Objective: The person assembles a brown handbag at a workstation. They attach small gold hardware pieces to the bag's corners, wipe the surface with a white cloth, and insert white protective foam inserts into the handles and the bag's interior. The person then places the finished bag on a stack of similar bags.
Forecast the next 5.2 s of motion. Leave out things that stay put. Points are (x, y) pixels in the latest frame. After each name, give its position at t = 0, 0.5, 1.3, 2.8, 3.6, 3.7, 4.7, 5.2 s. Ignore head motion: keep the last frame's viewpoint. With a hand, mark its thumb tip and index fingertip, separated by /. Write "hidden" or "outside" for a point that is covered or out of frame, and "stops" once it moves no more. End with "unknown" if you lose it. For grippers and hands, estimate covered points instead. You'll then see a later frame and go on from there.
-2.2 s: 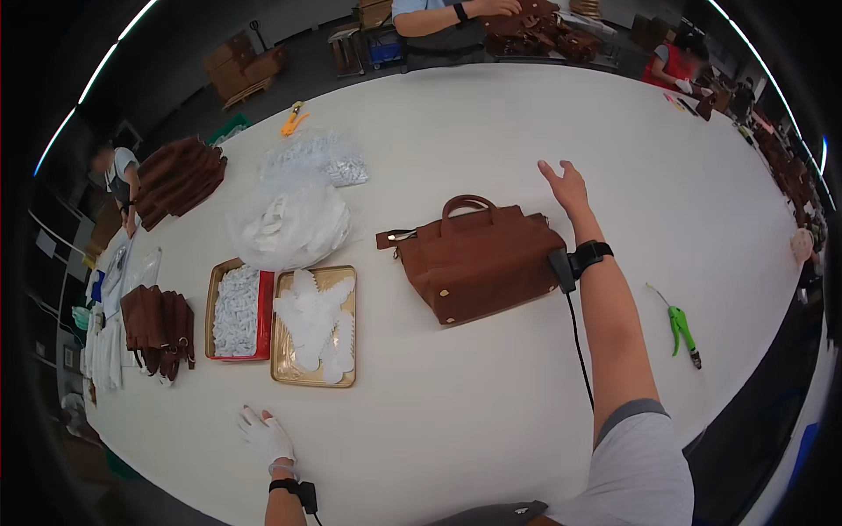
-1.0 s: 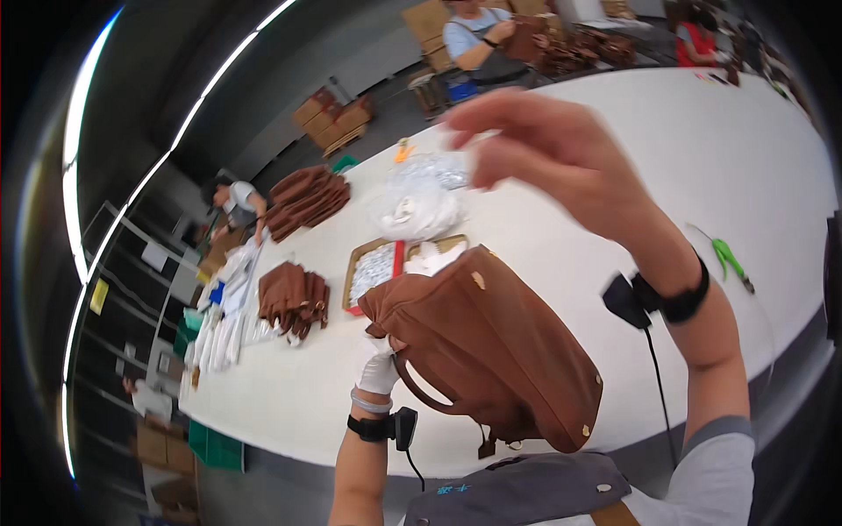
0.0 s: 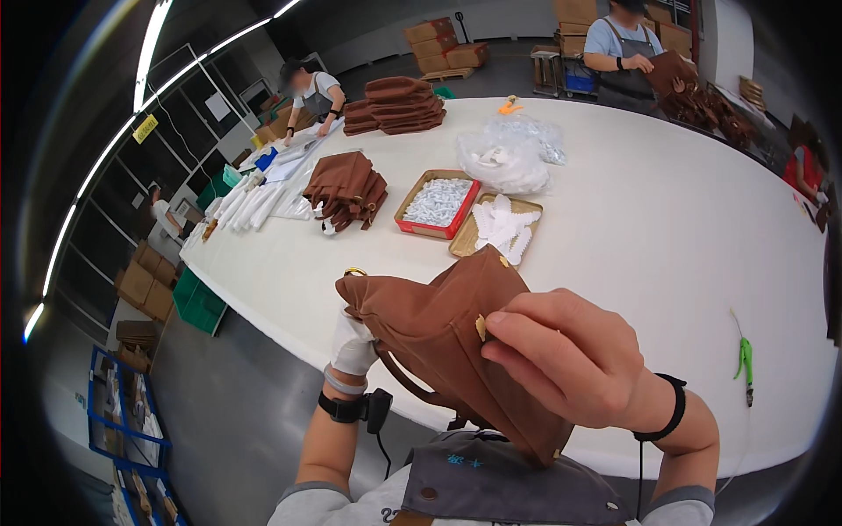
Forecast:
brown handbag: (458, 345) (454, 363) (448, 406) (441, 349) (453, 335) (454, 336) (482, 345) (482, 344)
yellow protective film scraps: (482, 326) (505, 345) (500, 301) (575, 364) (535, 375) (533, 372) (497, 368) (496, 369)
left hand: (384, 314)/(381, 291) (370, 329)/(360, 313) (332, 301)/(355, 315) (377, 333)/(376, 324) (496, 381)/(474, 365) (496, 379)/(475, 364) (481, 386)/(467, 375) (481, 387)/(472, 372)
right hand: (495, 345)/(499, 320) (530, 334)/(540, 317) (523, 306)/(517, 290) (580, 363)/(580, 361) (542, 372)/(533, 368) (539, 370)/(530, 368) (512, 371)/(499, 364) (508, 367)/(499, 357)

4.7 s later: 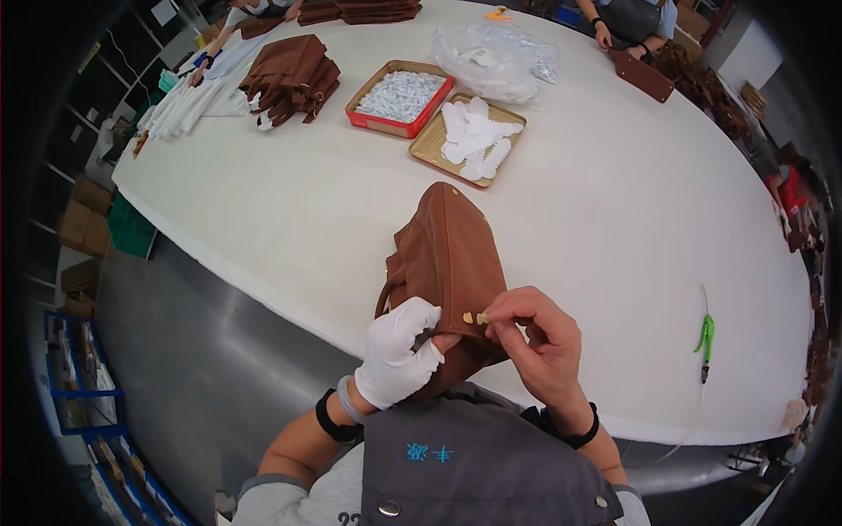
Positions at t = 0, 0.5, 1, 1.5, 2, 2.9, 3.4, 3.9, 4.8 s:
brown handbag: (447, 274) (448, 272) (446, 272) (449, 272) (446, 272) (451, 291) (463, 307) (489, 260) (489, 260)
yellow protective film scraps: (482, 318) (482, 321) (480, 320) (477, 319) (474, 323) (492, 367) (531, 354) (597, 312) hidden
left hand: (455, 336)/(439, 322) (454, 337)/(445, 318) (455, 335)/(443, 320) (454, 334)/(440, 319) (459, 338)/(445, 323) (425, 344)/(420, 334) (434, 357)/(430, 343) (552, 334)/(558, 320) (547, 321)/(540, 320)
right hand: (500, 323)/(487, 314) (497, 319)/(489, 307) (495, 320)/(479, 308) (494, 323)/(486, 309) (481, 326)/(485, 318) (505, 363)/(503, 362) (539, 351)/(534, 348) (603, 312)/(593, 300) (566, 351)/(571, 329)

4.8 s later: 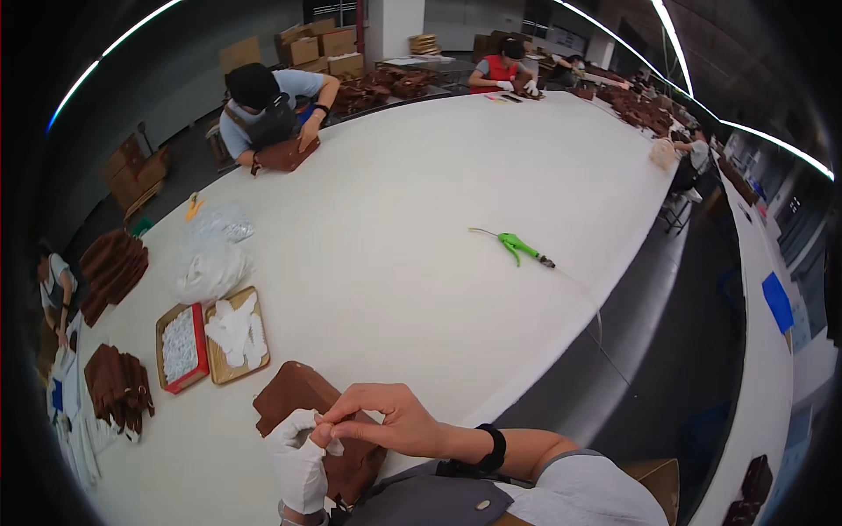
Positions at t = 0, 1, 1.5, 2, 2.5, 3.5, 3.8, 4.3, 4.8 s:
brown handbag: (309, 405) (309, 405) (309, 405) (309, 405) (309, 405) (318, 432) (286, 456) (279, 459) (280, 460)
left hand: (326, 424)/(327, 425) (411, 478)/(403, 480) (417, 468)/(424, 459) (387, 432)/(388, 417) (287, 401)/(285, 389) (285, 455)/(290, 459) (318, 511)/(320, 516) (350, 478)/(339, 466) (242, 474)/(250, 472)
right hand: (340, 432)/(326, 421) (414, 495)/(430, 485) (430, 499)/(431, 493) (625, 461)/(625, 460) (662, 513)/(657, 522) (387, 464)/(383, 452) (324, 423)/(311, 410) (368, 398)/(367, 403) (312, 439)/(301, 439)

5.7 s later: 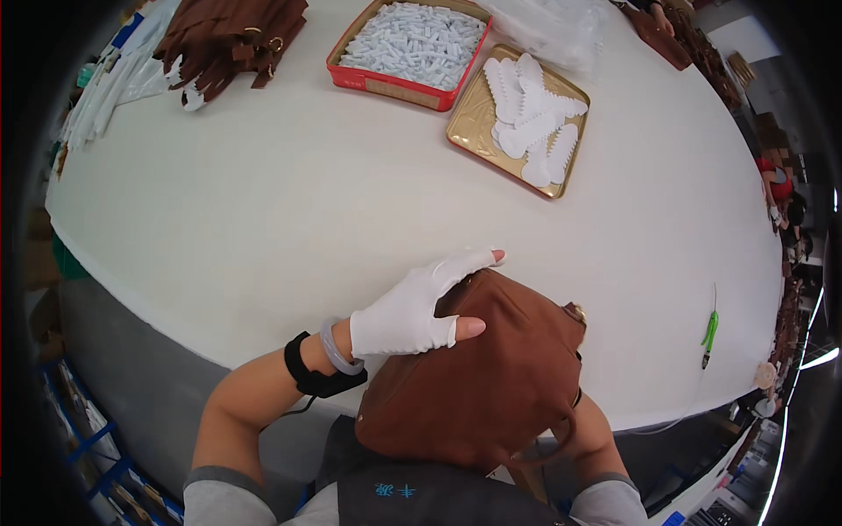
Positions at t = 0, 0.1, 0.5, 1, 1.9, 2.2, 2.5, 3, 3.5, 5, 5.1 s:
brown handbag: (474, 379) (469, 369) (488, 346) (489, 349) (462, 356) (465, 353) (459, 364) (467, 358) (466, 353) (473, 326) (472, 329)
left hand: (486, 330)/(495, 257) (470, 322)/(479, 257) (449, 340)/(455, 244) (463, 328)/(476, 246) (376, 402)/(360, 311) (399, 392)/(355, 337) (393, 383)/(365, 342) (397, 393)/(377, 356) (386, 372)/(370, 347) (395, 348)/(373, 337) (394, 347)/(373, 337)
right hand: (518, 342)/(513, 330) (516, 355)/(511, 343) (523, 384)/(519, 374) (528, 357)/(523, 347) (541, 363)/(535, 354) (540, 371)/(534, 362) (539, 382)/(533, 373) (549, 371)/(541, 362) (535, 336)/(526, 325) (525, 284)/(544, 274) (525, 283)/(546, 272)

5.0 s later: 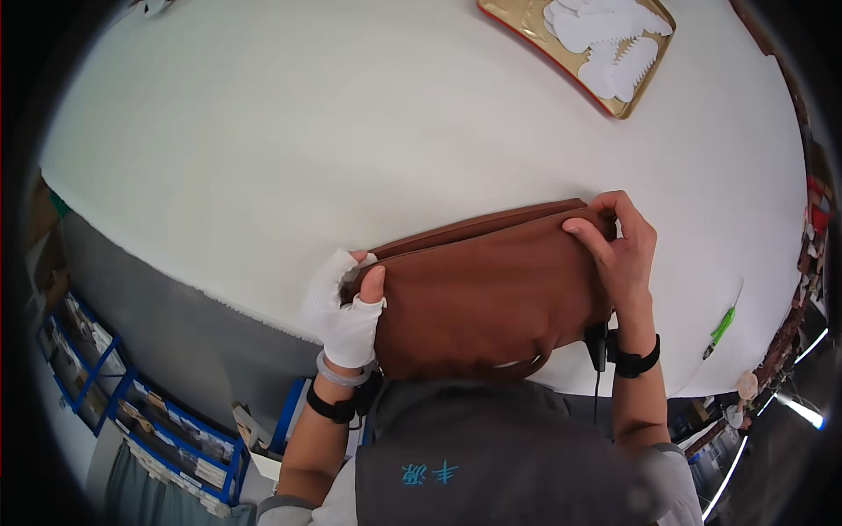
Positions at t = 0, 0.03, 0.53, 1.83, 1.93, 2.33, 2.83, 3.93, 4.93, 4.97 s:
brown handbag: (484, 292) (484, 295) (475, 325) (507, 289) (499, 286) (504, 286) (414, 235) (402, 227) (413, 251) (415, 253)
left hand: (380, 272)/(355, 255) (380, 271)/(354, 255) (395, 244)/(369, 226) (439, 272)/(439, 216) (433, 269)/(434, 214) (427, 245)/(398, 199) (363, 243)/(356, 190) (532, 107)/(521, 93) (554, 125)/(517, 108) (557, 127)/(519, 111)
right hand: (561, 224)/(587, 217) (561, 222)/(590, 215) (572, 192)/(587, 166) (574, 195)/(588, 135) (564, 213)/(583, 151) (582, 197)/(587, 179) (444, 57)/(461, 36) (546, 177)/(569, 154) (566, 171)/(569, 167) (569, 175)/(572, 172)

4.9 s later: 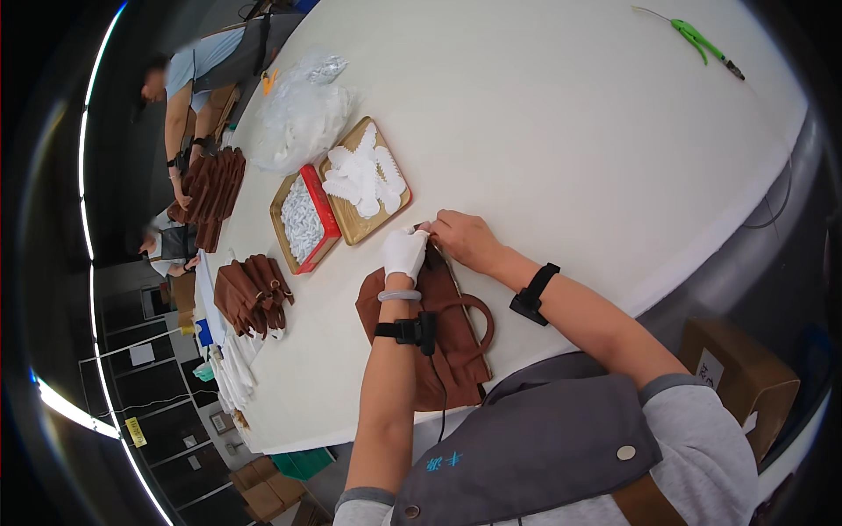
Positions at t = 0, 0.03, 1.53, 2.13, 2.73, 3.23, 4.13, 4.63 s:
brown handbag: (432, 335) (432, 336) (429, 332) (411, 324) (414, 341) (419, 325) (428, 329) (420, 327)
left hand: (426, 224)/(417, 237) (427, 223)/(419, 237) (391, 212)/(387, 223) (486, 322)/(470, 297) (477, 364)/(466, 361) (471, 377)/(458, 375) (480, 399)/(486, 379) (482, 380)/(481, 370)
right hand: (437, 237)/(438, 233) (438, 237)/(439, 234) (483, 324)/(482, 325) (535, 277)/(537, 274) (449, 240)/(434, 243) (460, 270)/(450, 265) (334, 205)/(329, 207) (438, 297)/(441, 293)

